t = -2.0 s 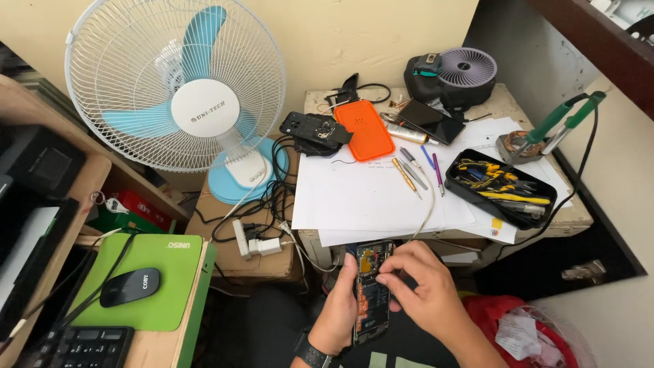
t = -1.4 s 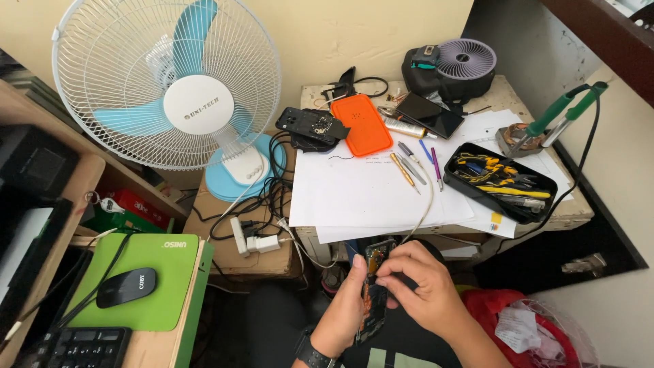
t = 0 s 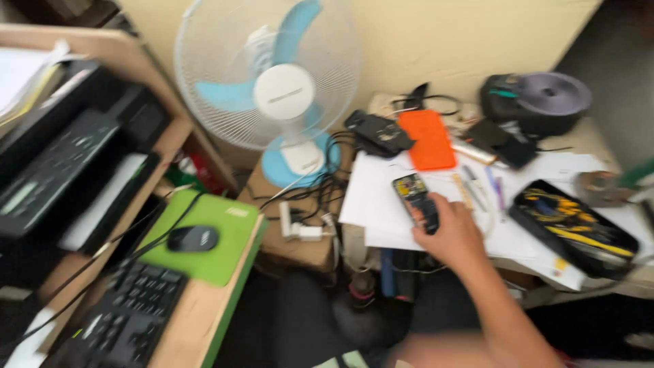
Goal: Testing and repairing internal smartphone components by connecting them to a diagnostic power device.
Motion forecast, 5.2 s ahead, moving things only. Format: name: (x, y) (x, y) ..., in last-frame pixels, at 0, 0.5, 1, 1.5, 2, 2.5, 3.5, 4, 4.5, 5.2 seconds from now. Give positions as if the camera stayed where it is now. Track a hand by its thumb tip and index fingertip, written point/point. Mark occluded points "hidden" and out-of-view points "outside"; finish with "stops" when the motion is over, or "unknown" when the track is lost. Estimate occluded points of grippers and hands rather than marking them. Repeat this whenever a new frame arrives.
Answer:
white charger adapter: (310, 233) (310, 233) (310, 233) (296, 233) (294, 230) (312, 255) hidden hidden hidden hidden
white plug with cord: (328, 219) (328, 219) (328, 219) (328, 219) (328, 219) (328, 219) (328, 219) (328, 219) (314, 225) (293, 235)
right hand: (416, 231)/(432, 197) (414, 227)/(433, 201) (354, 342)/(344, 322) (308, 249)/(303, 236) (297, 242)/(293, 228) (315, 265)/(320, 258) (376, 264)/(381, 258) (362, 285)/(367, 290) (326, 228)/(325, 217) (298, 237)/(293, 234)

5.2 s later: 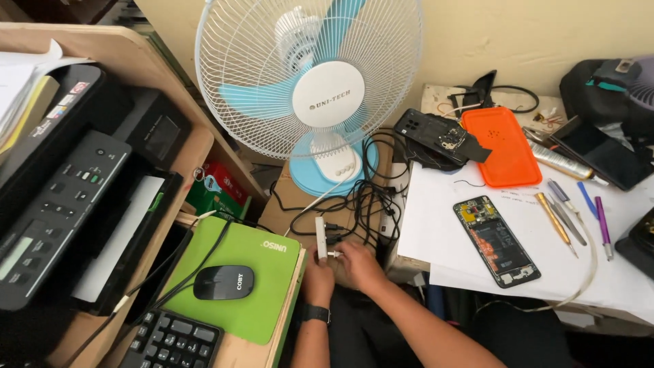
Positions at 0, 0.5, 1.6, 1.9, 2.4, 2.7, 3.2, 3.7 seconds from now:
left hand: (321, 259)/(320, 246) (330, 260)/(322, 248) (336, 250)/(322, 232) (340, 252)/(322, 232) (337, 242)/(321, 227) (338, 244)/(325, 228) stops
right hand: (339, 254)/(334, 251) (335, 252)/(333, 255) (341, 244)/(340, 241) (345, 240)/(341, 238) (345, 240)/(341, 232) (346, 237)/(343, 231) (348, 242)/(347, 234) (372, 316)/(368, 300)

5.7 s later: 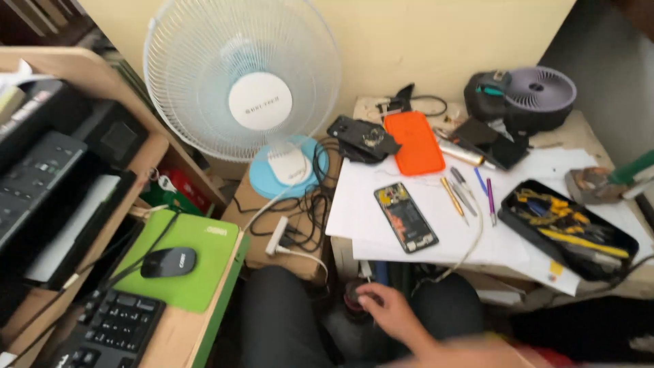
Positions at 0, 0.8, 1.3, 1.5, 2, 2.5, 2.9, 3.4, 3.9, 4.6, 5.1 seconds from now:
opened smartphone with exposed battery and board: (406, 218) (406, 218) (397, 217) (398, 217) (396, 205) (418, 183) (432, 171) (420, 172) (414, 175) (410, 178) (385, 202)
left hand: outside (329, 262)/(330, 252) (303, 285)/(292, 270) (303, 282)/(293, 272) (299, 282)/(293, 271) (295, 281)/(290, 274) (293, 280)/(287, 271) (295, 279)/(290, 271) (294, 282)/(289, 271) (296, 279)/(290, 271) (360, 235)/(348, 212)
right hand: (362, 299)/(357, 293) (393, 258)/(390, 254) (386, 242)/(407, 204) (388, 244)/(406, 207) (409, 235)/(400, 205) (440, 194)/(439, 181) (449, 185)/(442, 173) (440, 184)/(430, 176) (434, 186)/(436, 173) (430, 186)/(426, 178) (410, 227)/(404, 207)

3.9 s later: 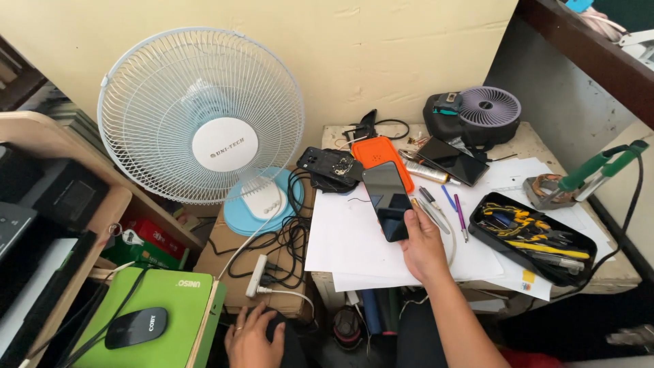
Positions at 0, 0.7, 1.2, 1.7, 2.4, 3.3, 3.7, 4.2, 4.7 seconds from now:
opened smartphone with exposed battery and board: (389, 201) (386, 205) (365, 235) (359, 313) (386, 346) (381, 346) stops
left hand: (282, 326)/(276, 314) (284, 322)/(276, 314) (343, 275)/(329, 250) (321, 280)/(356, 268) (376, 333)/(386, 300) (373, 330)/(383, 299) stops
right hand: (410, 212)/(410, 198) (406, 213)/(401, 203) (391, 259)/(383, 239) (390, 329)/(382, 310) (418, 321)/(412, 296) (406, 320)/(404, 293) stops

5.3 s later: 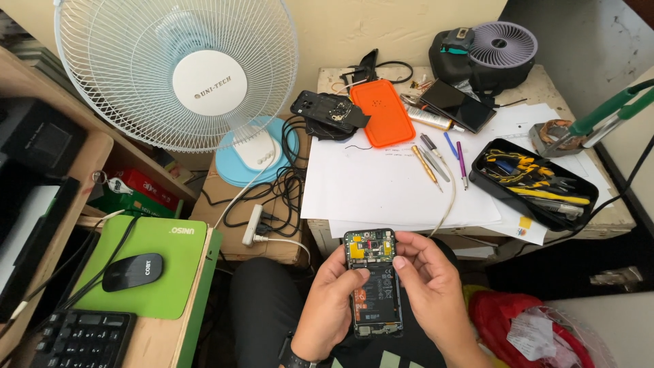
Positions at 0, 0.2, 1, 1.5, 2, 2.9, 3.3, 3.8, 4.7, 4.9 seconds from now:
left hand: (367, 268)/(378, 240) (368, 269)/(377, 242) (376, 261)/(384, 245) (375, 260)/(384, 241) (374, 261)/(385, 244) (376, 263)/(387, 252) (378, 264)/(385, 250) (381, 269)/(391, 254) (386, 268)/(390, 256) (384, 270)/(391, 260)
right hand: (397, 260)/(394, 237) (397, 260)/(395, 236) (390, 260)/(397, 231) (389, 260)/(396, 232) (389, 262)/(397, 233) (387, 265)/(392, 237) (386, 266)/(389, 238) (387, 269)/(389, 244) (389, 273)/(388, 249) (390, 273)/(390, 249)

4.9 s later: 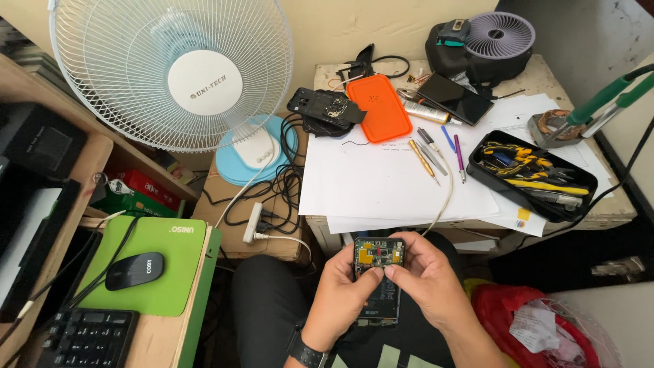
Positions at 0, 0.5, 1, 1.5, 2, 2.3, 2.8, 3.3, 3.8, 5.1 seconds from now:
opened smartphone with exposed battery and board: (379, 282) (371, 272) (365, 168) stops
left hand: (381, 265)/(388, 255) (371, 251)/(374, 248) (357, 167)/(354, 156) (357, 184)/(359, 161) (359, 184)/(359, 160) (358, 182)/(359, 161) stops
right hand: (387, 268)/(387, 244) (383, 258)/(389, 226) (391, 198)/(378, 174) (390, 176)/(377, 164) (376, 170)/(362, 164) (375, 169)/(360, 165) (375, 166)/(362, 163) (375, 167)/(369, 160) (376, 167)/(364, 164) (376, 163)/(363, 160)

